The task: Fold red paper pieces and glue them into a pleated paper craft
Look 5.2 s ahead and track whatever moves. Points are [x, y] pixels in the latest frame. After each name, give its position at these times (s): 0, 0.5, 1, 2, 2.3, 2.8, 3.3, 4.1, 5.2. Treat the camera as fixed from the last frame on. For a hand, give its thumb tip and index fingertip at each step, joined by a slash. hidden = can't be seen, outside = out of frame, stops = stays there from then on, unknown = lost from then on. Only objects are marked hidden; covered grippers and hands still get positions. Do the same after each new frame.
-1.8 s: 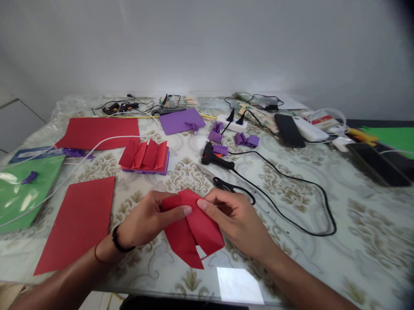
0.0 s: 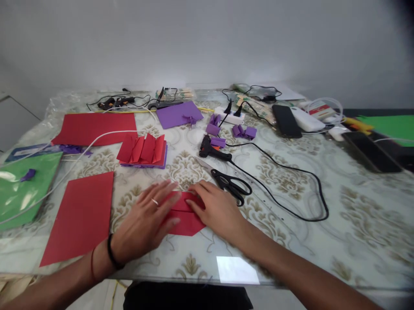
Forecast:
left hand: [174, 213]/[182, 195] [170, 220]/[184, 204] [165, 221]/[187, 209] [181, 234]/[194, 210] [181, 235]/[194, 213] [181, 236]/[195, 211] [172, 230]/[193, 212] [179, 232]/[193, 214] [183, 235]/[194, 213]
right hand: [190, 198]/[187, 192] [200, 235]/[188, 222] [208, 238]/[195, 225] [188, 219]/[184, 205] [191, 221]/[184, 210] [204, 222]/[198, 210] [218, 219]/[206, 213] [204, 207]/[184, 196] [185, 202]/[160, 194]

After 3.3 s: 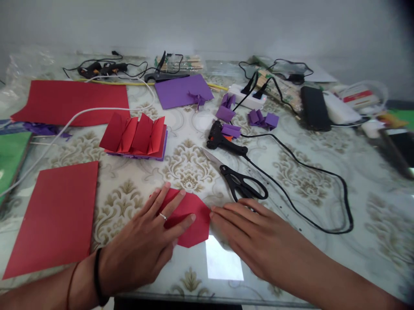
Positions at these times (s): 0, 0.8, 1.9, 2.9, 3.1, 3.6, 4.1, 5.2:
folded red paper piece: [184, 217] [179, 217] stops
left hand: [168, 236]/[195, 217] [176, 238]/[194, 218] [181, 243]/[196, 217] [179, 240]/[187, 205] [179, 238]/[183, 200] [165, 229]/[182, 202] [166, 228]/[188, 205] unknown
right hand: [227, 230]/[210, 219] [207, 209]/[183, 195] [184, 201]/[155, 191] [198, 236]/[185, 214] [194, 244]/[187, 216] [192, 237]/[179, 219] [196, 231]/[184, 218] [196, 201]/[204, 205]

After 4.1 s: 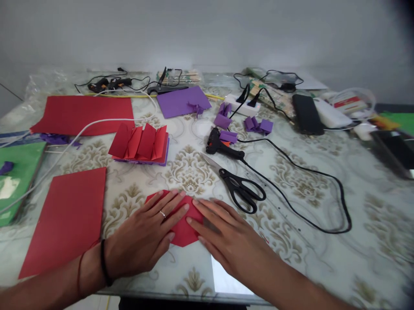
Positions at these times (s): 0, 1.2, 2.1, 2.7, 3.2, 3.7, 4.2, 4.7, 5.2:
folded red paper piece: [180, 218] [180, 217] [183, 225] [183, 225] [183, 229] [183, 229] [178, 236] [173, 213] [178, 213]
right hand: [198, 232]/[187, 220] [197, 201]/[205, 205] [200, 209]/[196, 203] [196, 206]/[196, 218] [194, 201]/[194, 214] [191, 207]/[196, 219] [191, 207]/[194, 221] [203, 218]/[188, 217] [195, 215]/[196, 221]

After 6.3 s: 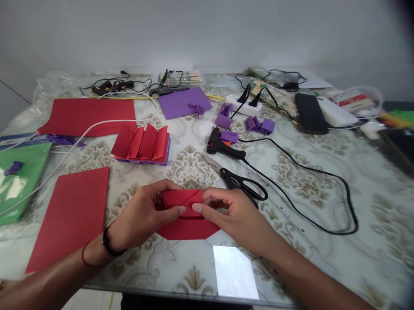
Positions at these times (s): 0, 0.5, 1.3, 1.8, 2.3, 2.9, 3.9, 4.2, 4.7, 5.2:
folded red paper piece: [186, 216] [187, 219] [183, 221] [189, 216] [186, 226] [186, 233] [185, 230] [185, 227] [179, 216] [180, 209]
left hand: [188, 207]/[182, 199] [187, 211]/[185, 207] [187, 210]/[169, 221] [184, 196]/[173, 212] [189, 211]/[185, 207] [181, 205]/[189, 205] [187, 207]/[188, 212] [185, 200]/[185, 205] [174, 187]/[177, 188] [187, 218]/[186, 200]
right hand: [191, 204]/[198, 214] [192, 202]/[207, 218] [191, 207]/[206, 224] [195, 206]/[190, 206] [192, 204]/[210, 215] [206, 207]/[195, 209] [192, 208]/[196, 221] [196, 199]/[191, 209] [197, 238]/[189, 234] [195, 209]/[192, 206]

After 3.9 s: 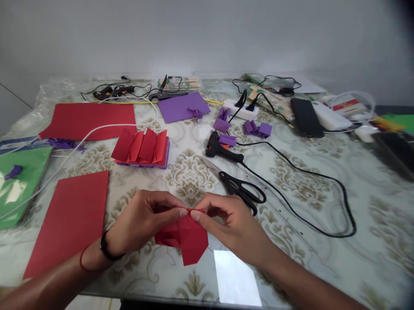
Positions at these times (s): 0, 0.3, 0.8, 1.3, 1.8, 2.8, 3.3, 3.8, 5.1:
folded red paper piece: [185, 233] [185, 231] [179, 220] [180, 212] [179, 210] [178, 219] [178, 217] [183, 213] [207, 188]
red pleated craft with purple base: [140, 148] [140, 148] [140, 148] [140, 148] [140, 148] [140, 148] [140, 148] [140, 148] [144, 158]
left hand: [187, 210]/[188, 215] [185, 204]/[185, 208] [174, 190]/[177, 191] [187, 221]/[185, 204] [185, 210]/[174, 177] [188, 212]/[186, 210] [186, 208]/[182, 209] [189, 213]/[183, 220] [157, 179]/[164, 164]
right hand: [192, 211]/[196, 224] [196, 202]/[191, 212] [197, 242]/[189, 238] [195, 212]/[191, 209] [189, 208]/[204, 223] [189, 208]/[202, 227] [186, 212]/[199, 232] [191, 207]/[204, 228] [217, 176]/[209, 166]

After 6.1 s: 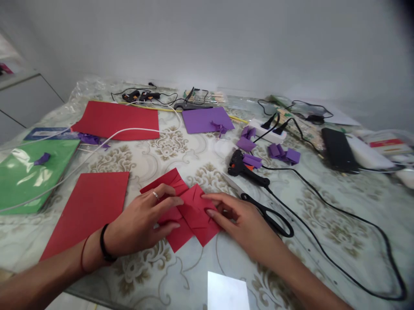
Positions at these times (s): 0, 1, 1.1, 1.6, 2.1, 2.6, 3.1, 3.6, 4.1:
folded red paper piece: [200, 214] [238, 196] [240, 193] [237, 195] [227, 204] [219, 222] [212, 227] [212, 226] [214, 208]
red pleated craft with purple base: [169, 207] [177, 209] [177, 209] [175, 203] [165, 182] stops
left hand: [174, 219]/[183, 203] [185, 205]/[194, 187] [180, 203]/[193, 188] [179, 198]/[189, 196] [190, 203]/[198, 184] [192, 211]/[207, 195] [183, 205]/[196, 187] [178, 197]/[182, 203] [171, 182]/[174, 180]
right hand: [207, 209]/[199, 199] [253, 196]/[245, 179] [256, 193]/[247, 179] [254, 195]/[243, 184] [241, 210]/[234, 191] [229, 235]/[221, 204] [237, 233]/[224, 226] [238, 243]/[234, 258] [262, 237]/[256, 243]

